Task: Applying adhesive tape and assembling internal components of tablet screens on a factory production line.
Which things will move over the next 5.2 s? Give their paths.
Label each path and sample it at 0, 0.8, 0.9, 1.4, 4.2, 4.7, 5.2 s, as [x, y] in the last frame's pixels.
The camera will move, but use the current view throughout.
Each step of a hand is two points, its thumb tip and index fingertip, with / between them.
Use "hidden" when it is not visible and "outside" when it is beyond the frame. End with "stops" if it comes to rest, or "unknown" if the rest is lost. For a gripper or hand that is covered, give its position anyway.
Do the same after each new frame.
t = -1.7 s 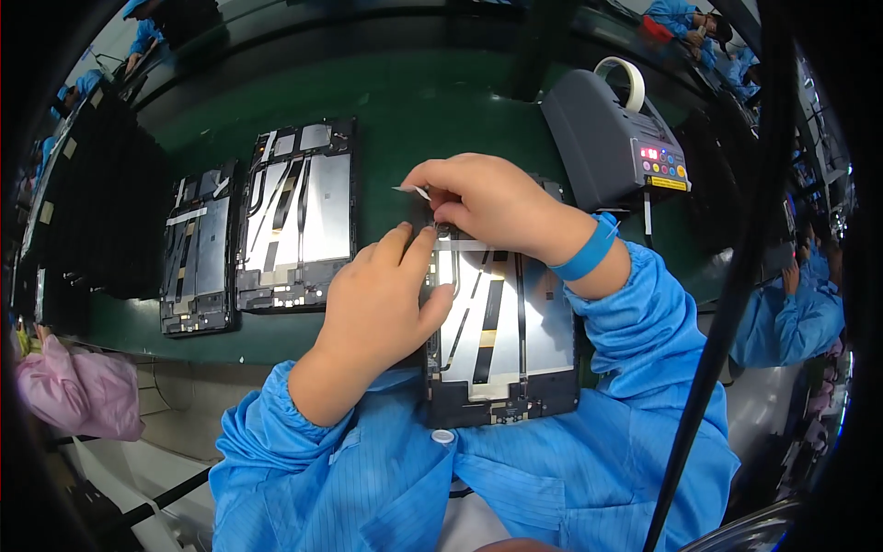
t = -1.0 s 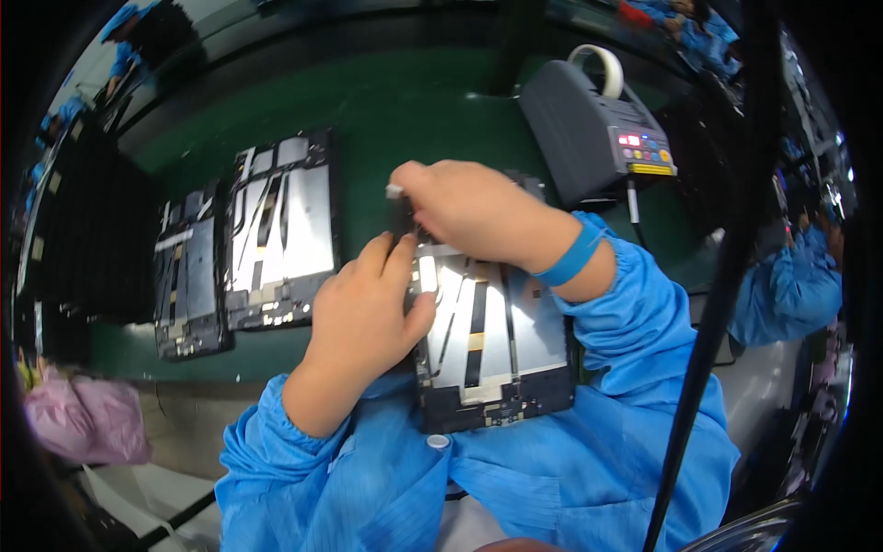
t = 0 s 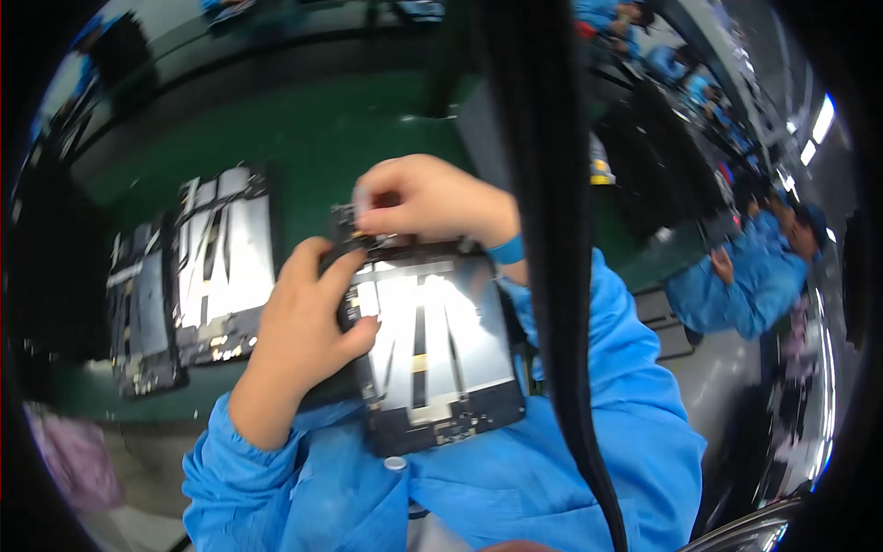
short white tape strip: [362, 207] [368, 210] [369, 181] hidden hidden [379, 250] [372, 243]
right hand: [362, 233]/[368, 227] [367, 226]/[367, 226] [370, 219]/[360, 211] [657, 500]/[683, 462] [772, 174]/[754, 134] [381, 266]/[380, 263] [371, 252]/[379, 246]

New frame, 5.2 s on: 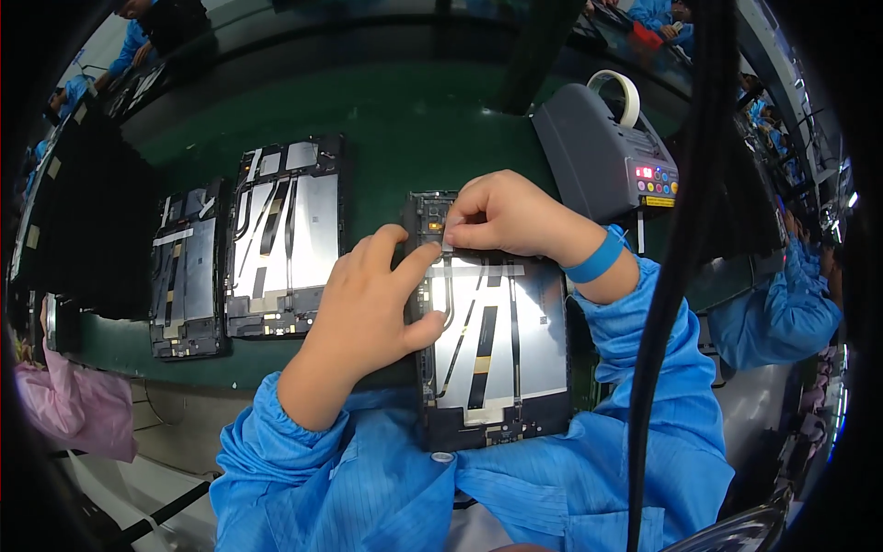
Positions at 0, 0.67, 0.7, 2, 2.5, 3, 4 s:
tablet screen assembly with silver back: [493, 320] [493, 320] [493, 320] [493, 320] [493, 320] [493, 320] [453, 312]
short white tape strip: [450, 235] [453, 232] [453, 231] [450, 218] [447, 225] [449, 227] [391, 203]
left hand: [433, 314]/[429, 249] [433, 315]/[432, 249] [434, 315]/[432, 249] [432, 316]/[438, 250] [438, 314]/[442, 252] [438, 313]/[442, 251] [355, 394]/[339, 284]
right hand: [449, 243]/[457, 238] [454, 246]/[462, 238] [454, 246]/[462, 239] [446, 233]/[455, 204] [446, 205]/[453, 208] [450, 211]/[480, 175] [536, 390]/[544, 274]

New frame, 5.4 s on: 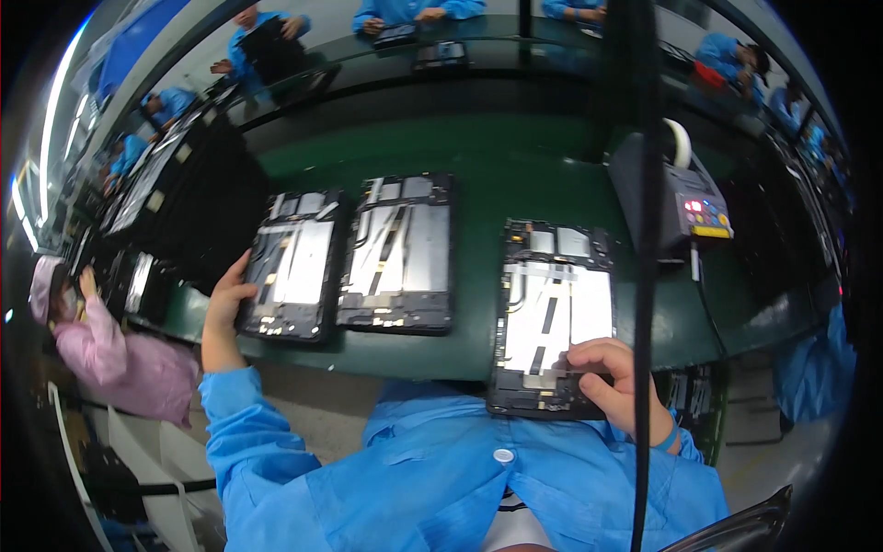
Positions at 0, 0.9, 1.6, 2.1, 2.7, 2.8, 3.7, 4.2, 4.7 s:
tablet screen assembly with silver back: [555, 317] [556, 320] [549, 319] [553, 335] stops
short white tape strip: [695, 262] [688, 259] [631, 278] [611, 305] [571, 349] [586, 351] [580, 328] [559, 266] [515, 251]
left hand: [253, 294]/[253, 252] [468, 380]/[485, 356] [498, 330]/[492, 284] [533, 362]/[536, 321] [539, 377]/[542, 380] [541, 381]/[541, 382] [532, 367]/[532, 365] [506, 323]/[507, 292] [516, 316]/[508, 277]
right hand: [581, 381]/[574, 364] [693, 249]/[681, 253] [595, 328]/[613, 279] [597, 333]/[591, 317] [576, 350]/[585, 317] [560, 364]/[564, 338] [565, 363]/[595, 306] [565, 279]/[564, 251] [525, 269]/[520, 242]

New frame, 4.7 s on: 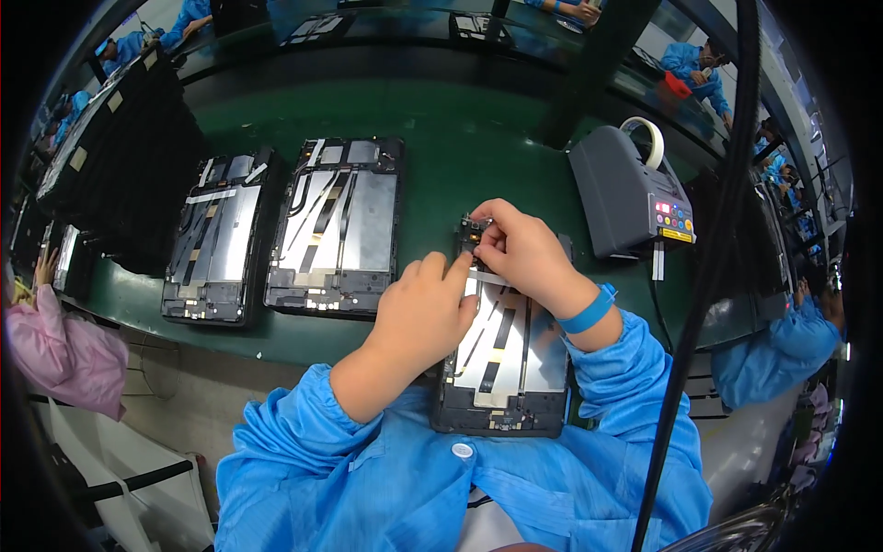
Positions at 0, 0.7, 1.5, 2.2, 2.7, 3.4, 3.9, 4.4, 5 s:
left hand: [469, 302]/[463, 259] [465, 303]/[464, 262] [462, 304]/[470, 258] [460, 303]/[472, 259] [460, 300]/[473, 259] [460, 296]/[471, 258] [459, 298]/[471, 256] [449, 297]/[454, 276] [447, 266]/[451, 262]
right hand: [481, 251]/[478, 222] [478, 250]/[480, 244] [482, 254]/[485, 246] [481, 254]/[480, 233] [486, 230]/[488, 233] [487, 230]/[497, 232] [480, 222]/[505, 210] [488, 224]/[504, 216] [480, 252]/[475, 249]

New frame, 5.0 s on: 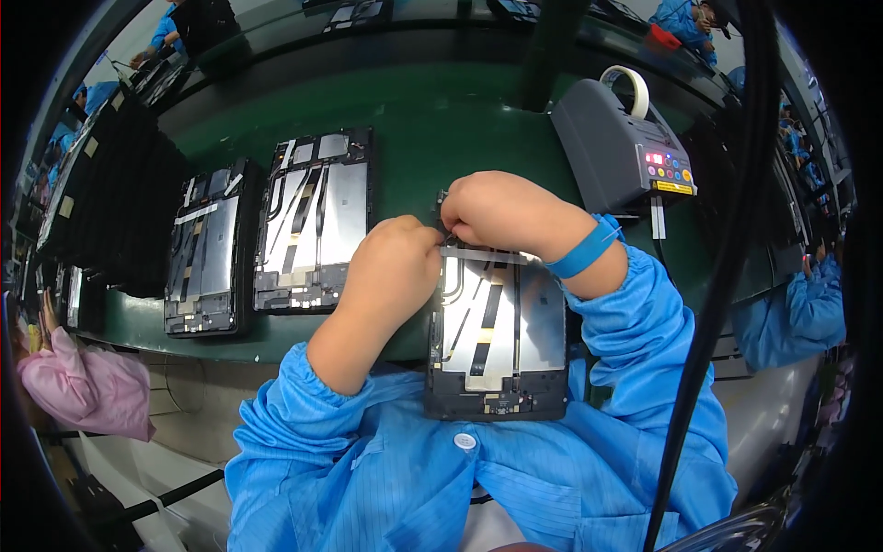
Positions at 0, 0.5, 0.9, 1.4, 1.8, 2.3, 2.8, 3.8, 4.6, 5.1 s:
left hand: [429, 249]/[434, 244] [442, 262]/[439, 257] [439, 281]/[443, 259] [440, 274]/[442, 259] [440, 282]/[440, 272] [436, 273]/[437, 270] [441, 270]/[442, 262] [438, 270]/[441, 264] [427, 265]/[442, 237] [429, 267]/[443, 237]
right hand: [462, 230]/[458, 227] [463, 232]/[466, 229] [462, 240]/[466, 236] [459, 239]/[464, 234] [444, 237]/[453, 228] [445, 244]/[445, 235] [458, 239]/[454, 233] [454, 237]/[457, 231] [485, 229]/[486, 225] [474, 229]/[481, 229]

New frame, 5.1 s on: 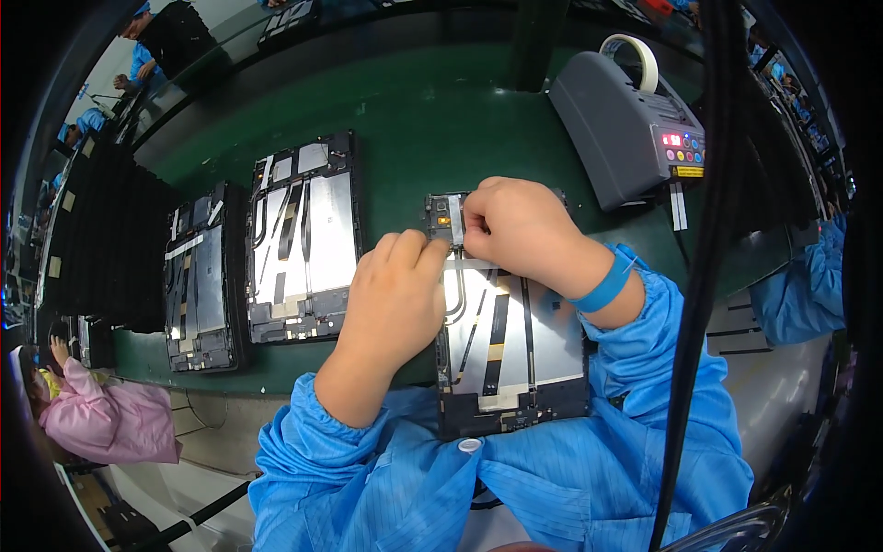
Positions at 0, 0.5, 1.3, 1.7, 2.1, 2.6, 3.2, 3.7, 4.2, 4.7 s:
left hand: [428, 280]/[440, 247] [424, 280]/[436, 249] [420, 271]/[448, 233] [439, 256]/[455, 234] [425, 256]/[454, 220] [424, 250]/[444, 214] [490, 394]/[533, 356] unknown
right hand: [474, 233]/[482, 232] [475, 233]/[485, 232] [473, 235]/[484, 232] [484, 214]/[489, 210] [579, 267]/[581, 260] [585, 269]/[582, 257] [692, 221]/[700, 206] [674, 198]/[670, 164] [673, 200]/[672, 158] [668, 198]/[671, 156]

